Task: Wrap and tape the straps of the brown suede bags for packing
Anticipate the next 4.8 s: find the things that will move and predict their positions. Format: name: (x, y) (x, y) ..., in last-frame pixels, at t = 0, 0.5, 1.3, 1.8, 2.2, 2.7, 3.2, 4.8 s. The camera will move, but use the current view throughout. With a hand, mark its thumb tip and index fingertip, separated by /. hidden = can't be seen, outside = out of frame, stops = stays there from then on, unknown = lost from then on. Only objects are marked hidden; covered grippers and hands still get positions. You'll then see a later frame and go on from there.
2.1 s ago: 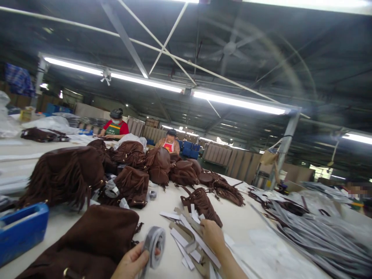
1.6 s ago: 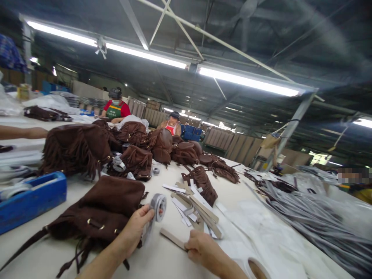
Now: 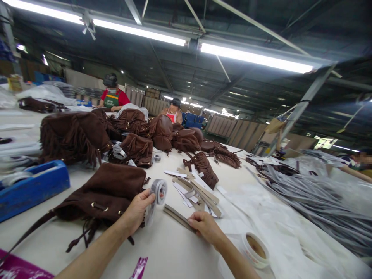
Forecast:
coiled strap in grey wrap: (157, 195) (157, 195) (159, 200) (163, 204) (165, 210) (167, 205) (171, 205) (166, 223)
cardboard strip: (178, 217) (176, 208) (185, 208) (174, 212) (161, 203) (161, 200) (164, 199) (171, 218)
left hand: (159, 194)/(161, 195) (158, 195)/(160, 197) (159, 200)/(163, 202) (165, 206)/(167, 206) (167, 214)/(168, 220) (169, 212)/(162, 218) (173, 211)/(168, 209) (168, 232)/(166, 230)
right hand: (190, 221)/(190, 228) (187, 213)/(184, 217) (190, 214)/(184, 213) (177, 214)/(177, 224) (168, 212)/(166, 218) (166, 209)/(163, 210) unknown

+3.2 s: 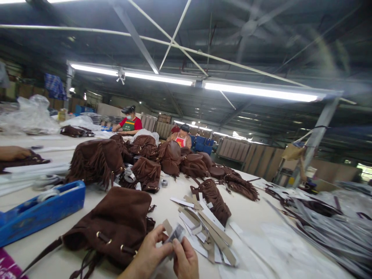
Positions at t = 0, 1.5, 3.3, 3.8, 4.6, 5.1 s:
coiled strap in grey wrap: (176, 236) (172, 261) hidden hidden (185, 264) (183, 261)
cardboard strip: (169, 229) (176, 253) hidden hidden (179, 267) (177, 262)
piece of clear tape: hidden hidden outside hidden (182, 273) hidden
left hand: (177, 244)/(172, 241) (171, 271)/(169, 268) unknown

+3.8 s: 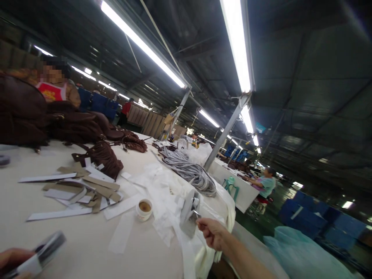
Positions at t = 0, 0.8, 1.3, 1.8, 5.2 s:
coiled strap in grey wrap: hidden (55, 247) (50, 248) (48, 258) (10, 191)
cardboard strip: hidden (20, 269) (13, 267) (15, 278) hidden
piece of clear tape: (197, 216) (27, 270) hidden hidden hidden
right hand: (195, 216)/(197, 223) (25, 278)/outside (21, 270)/outside (26, 276)/(39, 270) (126, 209)/(124, 212)

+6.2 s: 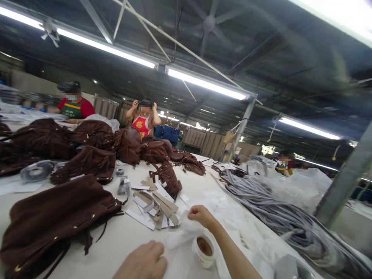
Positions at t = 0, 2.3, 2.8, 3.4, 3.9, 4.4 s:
brown suede drawstring bag: (58, 219) (61, 227) (57, 230) (59, 231) stops

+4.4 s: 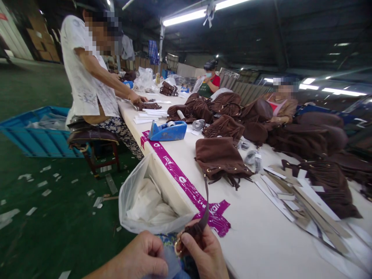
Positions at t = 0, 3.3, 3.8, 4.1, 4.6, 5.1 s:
translucent strap sleeve: (170, 262) (205, 235) (210, 226) (211, 211) (205, 197) (229, 191)
left hand: (164, 275)/(163, 278) (213, 222)/(209, 222) (217, 214)/(208, 218) (204, 199)/(206, 189) (203, 193)/(201, 186) (210, 175)/(225, 173)

